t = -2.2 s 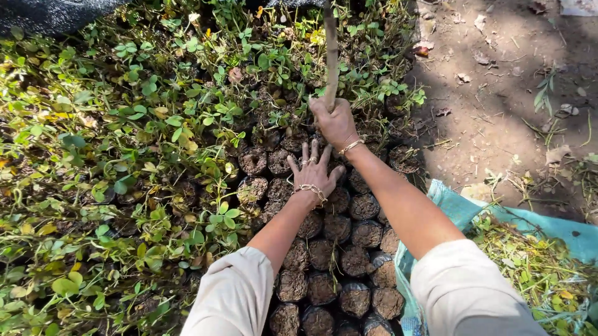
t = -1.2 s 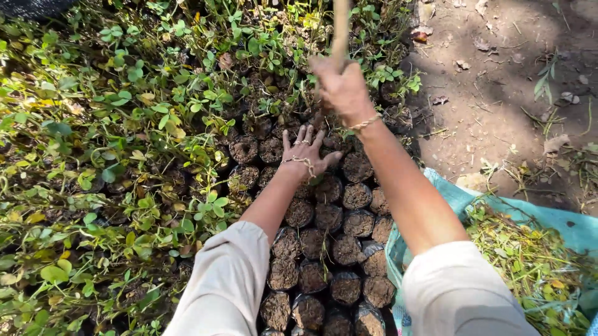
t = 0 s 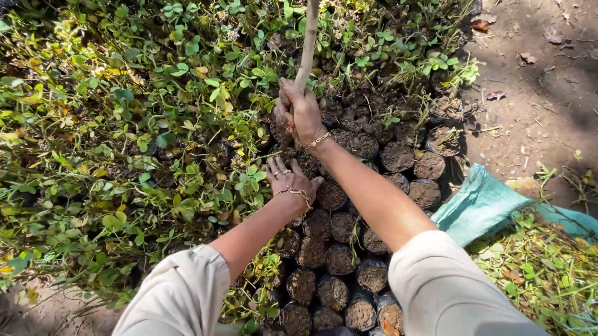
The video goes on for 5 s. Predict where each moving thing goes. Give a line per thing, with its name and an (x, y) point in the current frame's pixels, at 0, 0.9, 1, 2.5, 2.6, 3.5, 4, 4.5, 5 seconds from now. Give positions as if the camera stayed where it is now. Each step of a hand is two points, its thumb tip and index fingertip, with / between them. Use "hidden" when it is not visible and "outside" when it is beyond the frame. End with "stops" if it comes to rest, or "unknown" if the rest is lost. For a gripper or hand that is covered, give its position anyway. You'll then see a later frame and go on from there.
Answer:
forked wooden stick: (301, 79) (276, 106) (281, 99) (304, 110) (290, 128) (355, 71) (347, 77) (334, 113) (386, 66)
left hand: (319, 178)/(290, 160) (307, 178)/(297, 178) (309, 177)/(297, 175) (335, 184)/(317, 163) (333, 182)/(317, 166) (337, 167)/(318, 163) (366, 172)/(359, 145) (353, 169)/(350, 148) (361, 166)/(350, 147)
right hand: (283, 81)/(287, 105) (261, 122)/(266, 131) (258, 115)/(262, 117) (286, 133)/(297, 146) (279, 143)/(290, 154) (330, 91)/(338, 109) (329, 109)/(336, 120) (323, 128)/(330, 140) (366, 83)/(376, 108)

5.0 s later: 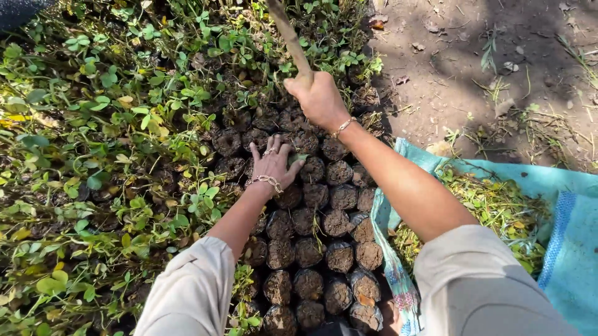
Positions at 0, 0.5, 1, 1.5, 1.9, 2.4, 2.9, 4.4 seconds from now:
forked wooden stick: (304, 70) (291, 89) (292, 94) (371, 165) (347, 191) (386, 219) stops
small green leaf sprig: (299, 158) (299, 158) (299, 158) (299, 158) (288, 162) (329, 233) hidden (445, 248)
left hand: (302, 162)/(289, 148) (321, 170)/(312, 144) (317, 169)/(305, 144) (288, 179)/(292, 155) (279, 165)/(279, 164) (323, 240)/(326, 235) (350, 252)/(345, 234) (439, 248)/(435, 243)
right hand: (286, 81)/(299, 102) (283, 104)/(294, 119) (278, 105)/(291, 123) (358, 169)/(356, 130) (340, 210)/(323, 205) (373, 196)/(363, 190) (582, 308)/(587, 311) (477, 244)/(462, 227)

